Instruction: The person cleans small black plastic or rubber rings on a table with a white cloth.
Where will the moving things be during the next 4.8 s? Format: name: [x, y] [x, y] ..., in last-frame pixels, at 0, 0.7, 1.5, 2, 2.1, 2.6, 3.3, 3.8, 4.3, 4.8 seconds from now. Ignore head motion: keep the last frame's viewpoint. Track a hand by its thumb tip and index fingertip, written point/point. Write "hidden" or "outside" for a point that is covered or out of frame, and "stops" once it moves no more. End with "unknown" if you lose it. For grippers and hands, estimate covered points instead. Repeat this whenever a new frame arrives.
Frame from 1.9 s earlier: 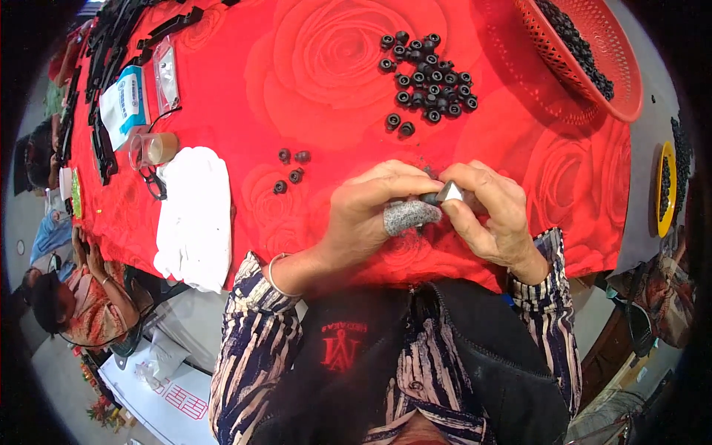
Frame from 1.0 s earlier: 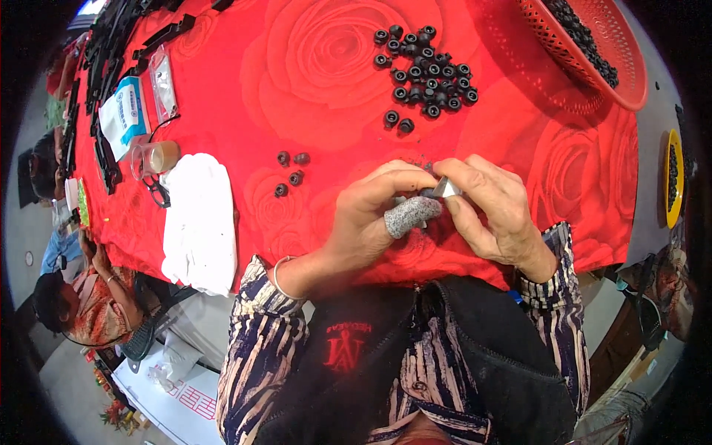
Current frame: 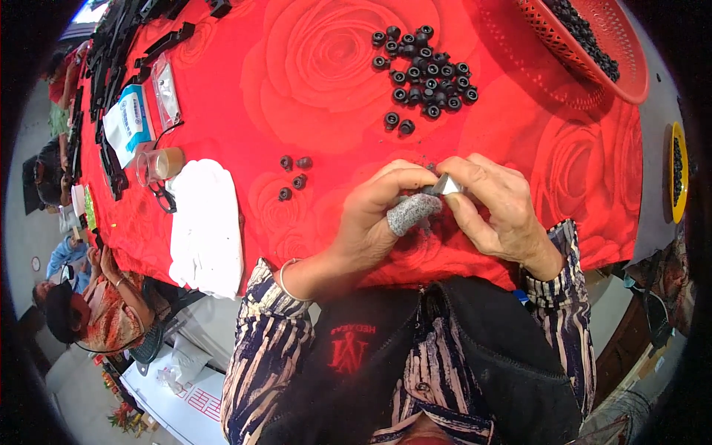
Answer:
triangular metal scraper: [448, 186] [449, 185] [451, 179] [450, 181] [447, 183] [447, 181] [454, 214] [460, 225] [463, 194] [454, 189]
small black plastic ring: [429, 190] [429, 188] [428, 188] [428, 186] [428, 187] [425, 185] [439, 210] [435, 200] hidden hidden
left hand: [431, 205]/[438, 186] [429, 205]/[437, 183] [429, 205]/[435, 181] [432, 205]/[434, 182] [432, 206]/[435, 182] [434, 203]/[434, 180] [430, 200]/[441, 200] [424, 193]/[440, 202] [320, 147]/[309, 137] [389, 128]/[391, 111]
right hand: [452, 196]/[446, 168] [453, 196]/[449, 169] [453, 193]/[450, 164] [454, 191]/[452, 166] [452, 193]/[447, 166] [450, 190]/[448, 167] [446, 214]/[436, 185] [437, 213]/[444, 192] [443, 183]/[454, 173] [441, 181]/[451, 169]

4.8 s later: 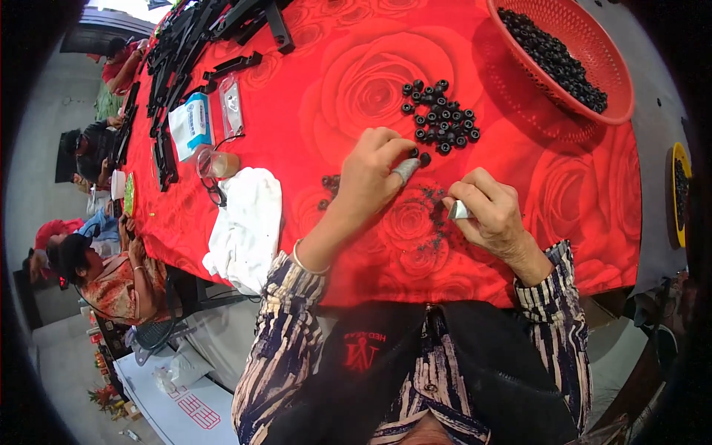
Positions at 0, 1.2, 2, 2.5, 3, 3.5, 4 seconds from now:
triangular metal scraper: [458, 210] [473, 236] [466, 202] [456, 202] stops
small black plastic ring: [413, 154] [441, 228] [430, 205] [435, 206] stops
left hand: [411, 162]/[413, 148] [435, 224]/[447, 228] [428, 216]/[439, 202] [434, 222]/[442, 203] [434, 221]/[442, 201] [433, 215]/[443, 199] [432, 215]/[440, 199]
right hand: [448, 204]/[456, 193] [444, 237]/[442, 217] [462, 215]/[451, 189] [461, 209]/[453, 189] stops

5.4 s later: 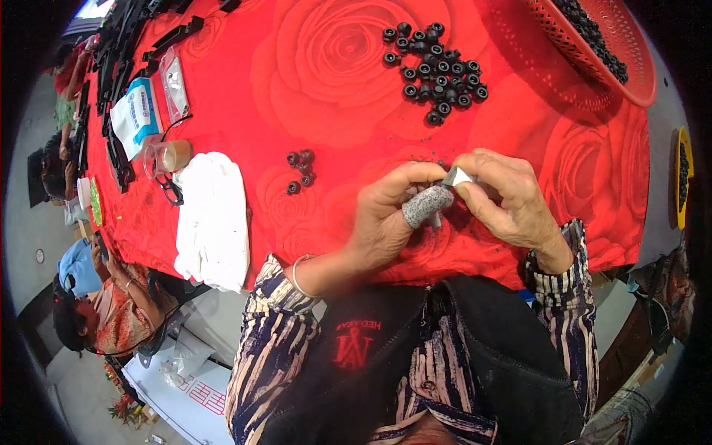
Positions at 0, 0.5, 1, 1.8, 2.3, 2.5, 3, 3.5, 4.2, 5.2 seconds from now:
triangular metal scraper: [458, 177] [458, 180] [455, 180] [468, 210] [480, 207] [487, 192] [489, 164] [485, 168] [471, 199] [494, 182]
small black plastic ring: [443, 185] [443, 188] [442, 187] [446, 190] [450, 188] [408, 161] hidden hidden [339, 134] [339, 134]
small black plastic ring: [434, 119] [434, 119] [434, 119] [434, 119] [434, 119] [434, 119] [434, 119] [433, 143] [444, 184] [440, 177]
left hand: [439, 201]/[443, 175] [441, 204]/[444, 180] [439, 203]/[441, 179] [429, 185]/[445, 181] [434, 184]/[444, 184] [413, 168]/[405, 159] [426, 129]/[411, 120] [425, 147]/[432, 133] [430, 185]/[441, 175] [434, 185]/[446, 170]
right hand: [465, 188]/[456, 174] [464, 192]/[457, 173] [461, 193]/[455, 176] [451, 207]/[447, 176] [445, 198]/[446, 181] [452, 182]/[461, 174] [466, 148]/[471, 145] [462, 160]/[464, 144] [450, 192]/[446, 173] [481, 193]/[476, 157]

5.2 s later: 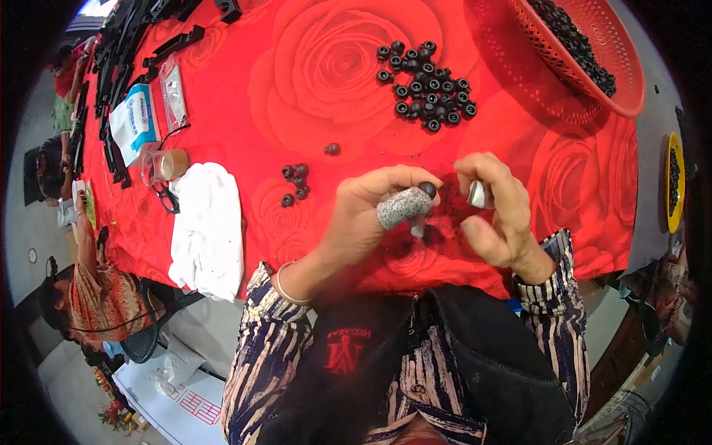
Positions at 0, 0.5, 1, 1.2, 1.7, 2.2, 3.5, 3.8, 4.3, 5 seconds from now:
triangular metal scraper: [478, 195] [451, 184] [447, 183] [447, 182] [449, 181] [447, 184] [445, 180] [445, 184] [455, 212] [456, 192]
small black plastic ring: [427, 190] [430, 190] [429, 188] [428, 188] [430, 187] [431, 189] [431, 186] [431, 182] [441, 195] [334, 151]
left hand: [421, 198]/[433, 183] [428, 205]/[437, 179] [427, 203]/[436, 180] [427, 201]/[435, 178] [425, 198]/[435, 180] [425, 200]/[436, 184] [424, 199]/[432, 179] [426, 196]/[432, 173] [420, 193]/[439, 189] [343, 148]/[337, 140]
right hand: [466, 206]/[462, 171] [452, 193]/[449, 171] [448, 193]/[447, 170] [449, 193]/[446, 172] [451, 188]/[448, 170] [452, 192]/[444, 173] [449, 190]/[447, 176] [448, 193]/[445, 178] [439, 213]/[438, 182] [443, 185]/[446, 174]

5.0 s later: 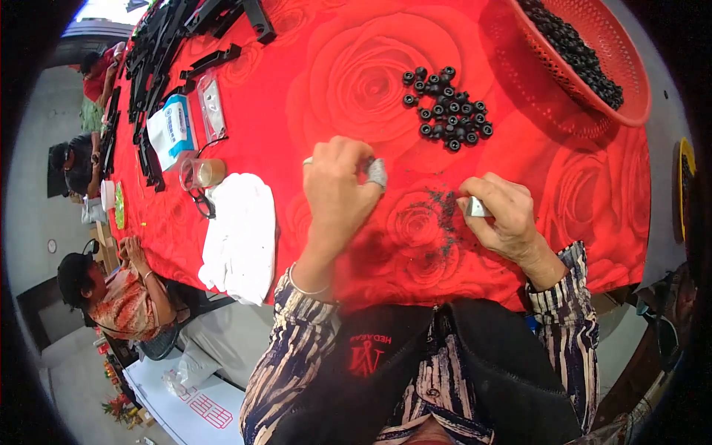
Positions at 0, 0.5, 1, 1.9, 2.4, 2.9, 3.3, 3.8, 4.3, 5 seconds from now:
triangular metal scraper: [476, 207] [475, 185] [476, 183] [491, 237] [494, 233] [495, 241] [497, 237] [501, 227] [481, 192] [473, 196]
small black plastic ring: [366, 167] hidden hidden [338, 169] stops
small black plastic ring: [425, 130] [425, 130] [421, 154] [458, 231] [460, 236] [460, 231] [459, 228] [455, 205] [452, 202] [456, 207]
left hand: [374, 165]/[369, 157] [398, 154]/[401, 137] [425, 160]/[420, 151] [451, 231]/[456, 229] [452, 237]/[462, 239] [448, 230]/[465, 232] [447, 226]/[461, 230] [448, 212]/[459, 197] [449, 219]/[454, 195] [456, 225]/[459, 197]
right hand: [464, 200]/[467, 190] [470, 188]/[476, 171] [474, 186]/[472, 168] [460, 243]/[454, 225] [459, 247]/[458, 227] [457, 244]/[459, 219] [460, 242]/[460, 218] [468, 228]/[469, 204] [478, 202]/[472, 184] [474, 206]/[468, 187]

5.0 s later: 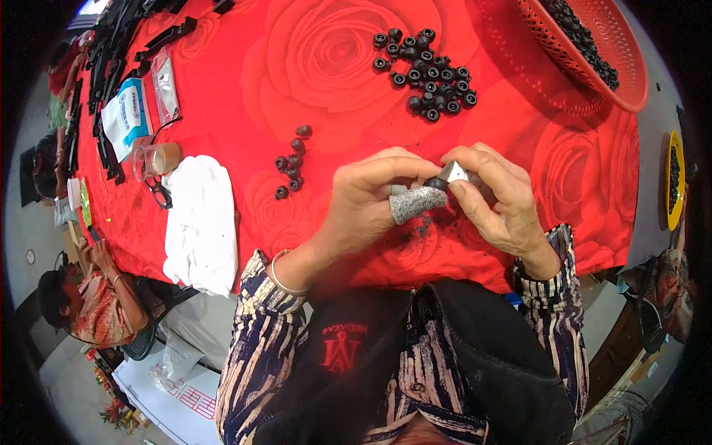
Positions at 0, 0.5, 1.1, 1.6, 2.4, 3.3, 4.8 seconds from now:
left hand: [436, 205]/[439, 173] [437, 203]/[438, 177] [436, 201]/[435, 179] [435, 198]/[435, 178] [439, 199]/[438, 175] [425, 185]/[432, 168] [432, 204]/[434, 178]

